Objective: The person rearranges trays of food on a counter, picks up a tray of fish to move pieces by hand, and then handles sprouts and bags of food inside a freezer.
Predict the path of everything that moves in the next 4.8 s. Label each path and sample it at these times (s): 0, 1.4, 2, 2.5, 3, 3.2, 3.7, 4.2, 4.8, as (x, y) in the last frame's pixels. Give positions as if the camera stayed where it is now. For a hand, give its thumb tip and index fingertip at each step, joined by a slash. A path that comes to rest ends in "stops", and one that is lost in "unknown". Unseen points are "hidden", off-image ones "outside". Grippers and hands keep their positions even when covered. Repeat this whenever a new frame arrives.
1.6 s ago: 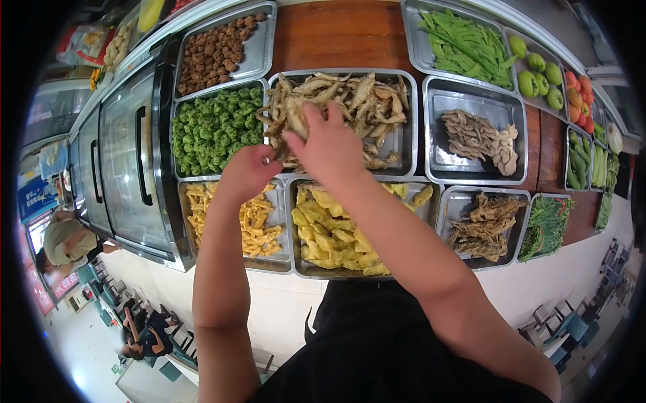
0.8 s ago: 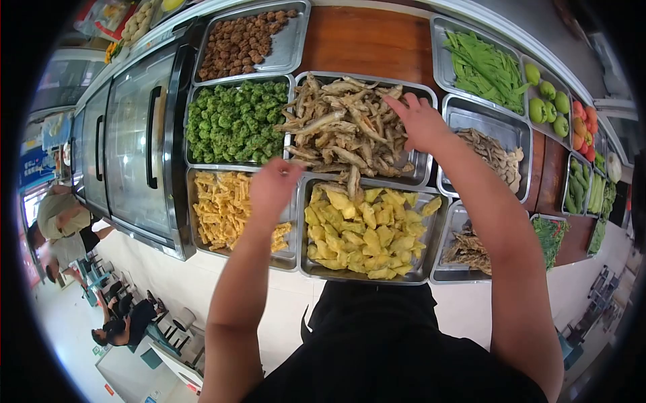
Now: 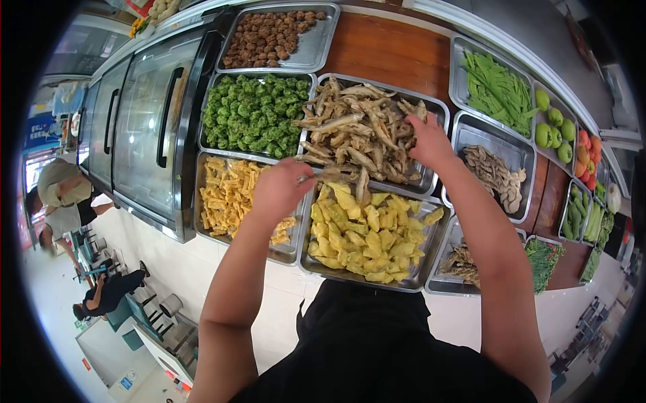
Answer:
left hand: (312, 181)/(308, 176) (302, 263)/(297, 259) (309, 287)/(306, 277) (307, 302)/(303, 296) (301, 304)/(296, 298) (299, 307)/(295, 301) (300, 309)/(297, 305) (298, 316)/(296, 318) (266, 312)/(267, 314)
right hand: (418, 151)/(411, 121) (359, 163)/(330, 133) (411, 213)/(411, 194) (369, 196)/(356, 189) (361, 121)/(374, 106) (408, 161)/(410, 147) (370, 201)/(368, 193) (364, 249)/(363, 235) (306, 289)/(306, 280)

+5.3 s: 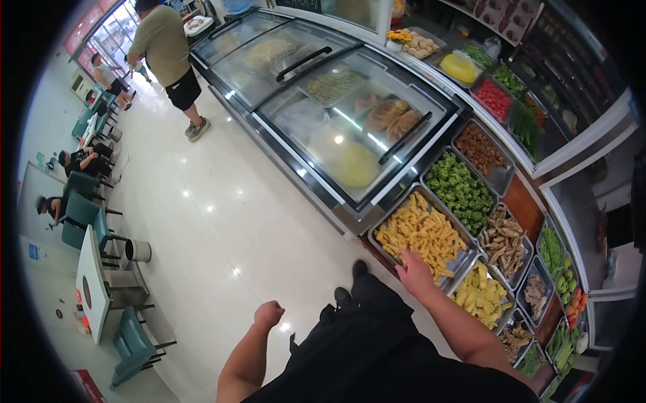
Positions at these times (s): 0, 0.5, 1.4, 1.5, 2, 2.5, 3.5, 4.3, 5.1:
sliding glass freezer lid with black handle: (273, 56) (273, 56) (273, 56) (266, 58) (266, 60) (253, 49) (248, 44) (255, 44) (255, 44)
left hand: (284, 311)/(278, 312) (240, 254)/(233, 261) (269, 84)/(268, 83) (276, 78)/(275, 78) (279, 72)/(281, 74) (256, 58)/(256, 59) (246, 53)/(245, 53) (249, 52)/(250, 55) (252, 62)/(254, 64)
right hand: (395, 266)/(401, 268) (351, 163)/(349, 150) (321, 139)/(331, 134) (314, 132)/(324, 127) (291, 106)/(300, 103) (255, 82)/(262, 81) (274, 66)/(277, 64) (272, 79)/(278, 75) (269, 54)/(289, 42)

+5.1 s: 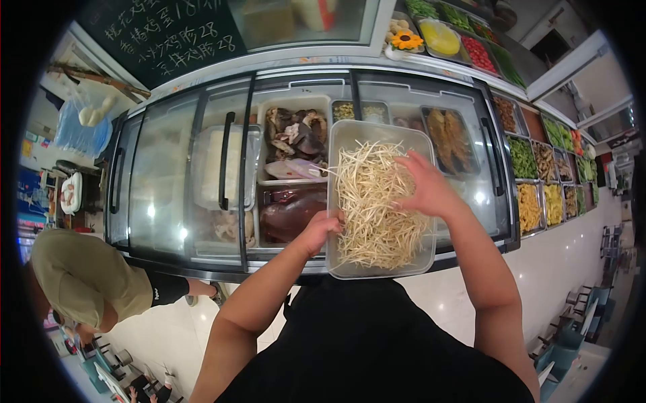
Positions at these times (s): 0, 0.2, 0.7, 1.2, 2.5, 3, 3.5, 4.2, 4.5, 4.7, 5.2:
clear plastic tub of bean sprouts: (381, 199) (404, 206) (429, 212) (437, 208) (292, 179) (363, 195) (373, 193) stops
left hand: (339, 227)/(342, 225) (365, 227)/(369, 226) (396, 229)/(398, 225) (404, 226)/(407, 222) (266, 204)/(271, 199) (340, 211)/(341, 216) (343, 215)/(335, 221) (247, 237)/(233, 227) (242, 222)/(224, 211) (236, 196)/(223, 188) (223, 192)/(216, 198)
right hand: (399, 204)/(400, 160) (415, 221)/(412, 181) (477, 191)/(481, 171) (428, 191)/(435, 161) (456, 234)/(460, 219) (450, 246)/(454, 233) (445, 251)/(447, 238) (399, 248)/(401, 233) (388, 254)/(389, 239) (404, 259)/(407, 244) (455, 276)/(468, 261)

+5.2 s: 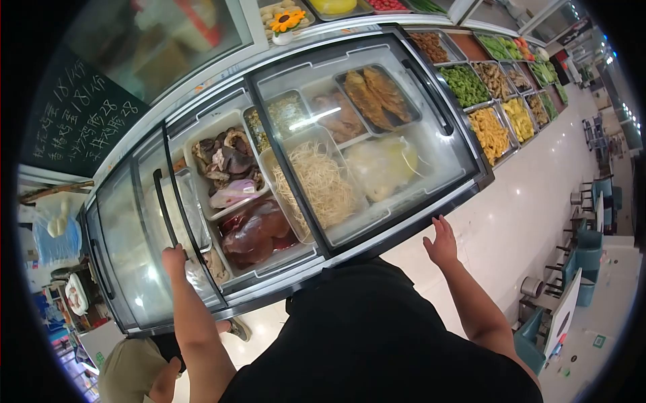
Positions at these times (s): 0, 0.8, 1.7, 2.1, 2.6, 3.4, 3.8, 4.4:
sliding glass freezer lid with black handle: (149, 226) (191, 204) (187, 214) (196, 208) (211, 204) stops
left hand: (178, 246)/(175, 252) (235, 220)/(228, 227) (237, 220)/(232, 226) (255, 216)/(248, 219) (285, 205)/(279, 205) (289, 230)/(281, 232) (322, 271)/(320, 277) (334, 284)/(330, 288)
right hand: (426, 240)/(435, 220) (412, 171)/(414, 165) (272, 176)/(275, 168) (330, 216)/(332, 212) (357, 221)/(358, 218) (373, 241)/(381, 239) (399, 223)/(396, 210) (416, 225)/(414, 207)

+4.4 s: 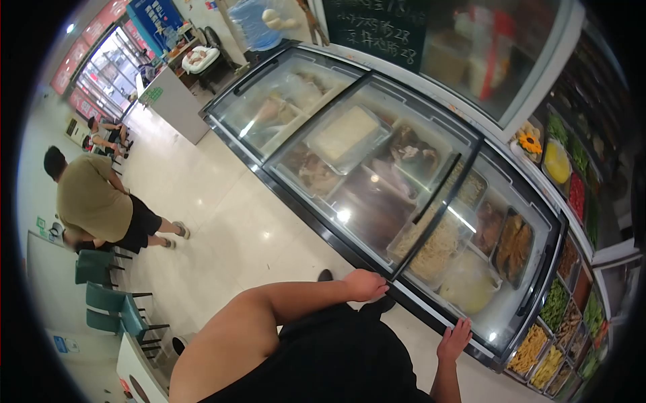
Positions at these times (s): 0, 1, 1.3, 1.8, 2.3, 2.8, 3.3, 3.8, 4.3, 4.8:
sliding glass freezer lid with black handle: (281, 101) (281, 101) (281, 101) (284, 101) (322, 115) (321, 108) stops
plastic bag with yellow smiley face: (291, 89) (291, 89) (291, 89) (291, 89) (291, 89) (285, 91) (282, 87) (250, 47) (220, 38) (220, 39)
left hand: (387, 288)/(377, 289) (214, 163)/(215, 165) (214, 118)/(214, 116) (236, 91)/(237, 93) (260, 111)/(266, 113) (273, 89)/(278, 84) (273, 79)/(274, 78) (233, 35)/(236, 34) (202, 24)/(214, 22) (204, 25)/(220, 24)
right hand: (449, 330)/(462, 320) (272, 156)/(278, 144) (257, 125)/(265, 115) (261, 152)/(271, 150) (254, 127)/(265, 123) (256, 151)/(265, 153) (260, 137)/(269, 137) (240, 81)/(248, 79) (217, 27)/(218, 34) (220, 30)/(216, 37)

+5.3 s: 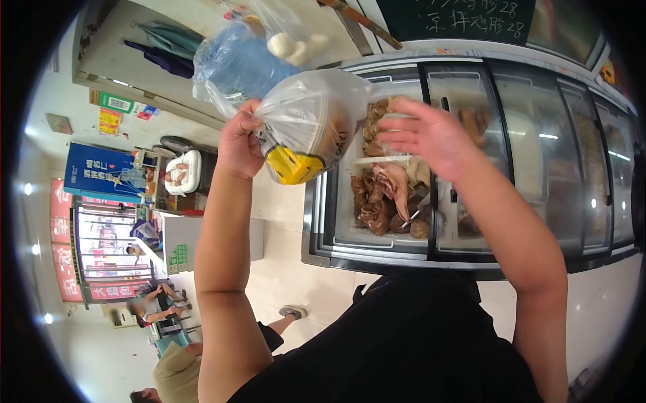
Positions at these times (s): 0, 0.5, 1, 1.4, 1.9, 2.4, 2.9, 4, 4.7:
plastic bag with yellow smiley face: (308, 126) (356, 149) (369, 163) (369, 164) (370, 165) (371, 165) (364, 165) (360, 195) (373, 193)
clear plastic bag of white food: (412, 131) (412, 131) (412, 131) (408, 133) (405, 133) (400, 125) (363, 125) (371, 206) (408, 205)
left hand: (250, 123)/(259, 115) (338, 141)/(339, 142) (359, 160)/(353, 159) (359, 164)/(353, 160) (358, 168)/(355, 162) (357, 168)/(353, 162) (358, 165)/(358, 159) (370, 212)/(368, 199) (360, 181)/(354, 188)
right hand: (407, 98)/(390, 112) (433, 162)/(425, 165) (396, 150)/(398, 124) (413, 152)/(411, 152) (408, 152)/(399, 150) (398, 116)/(405, 114) (354, 144)/(363, 144) (355, 229)/(362, 178) (429, 200)/(433, 179)

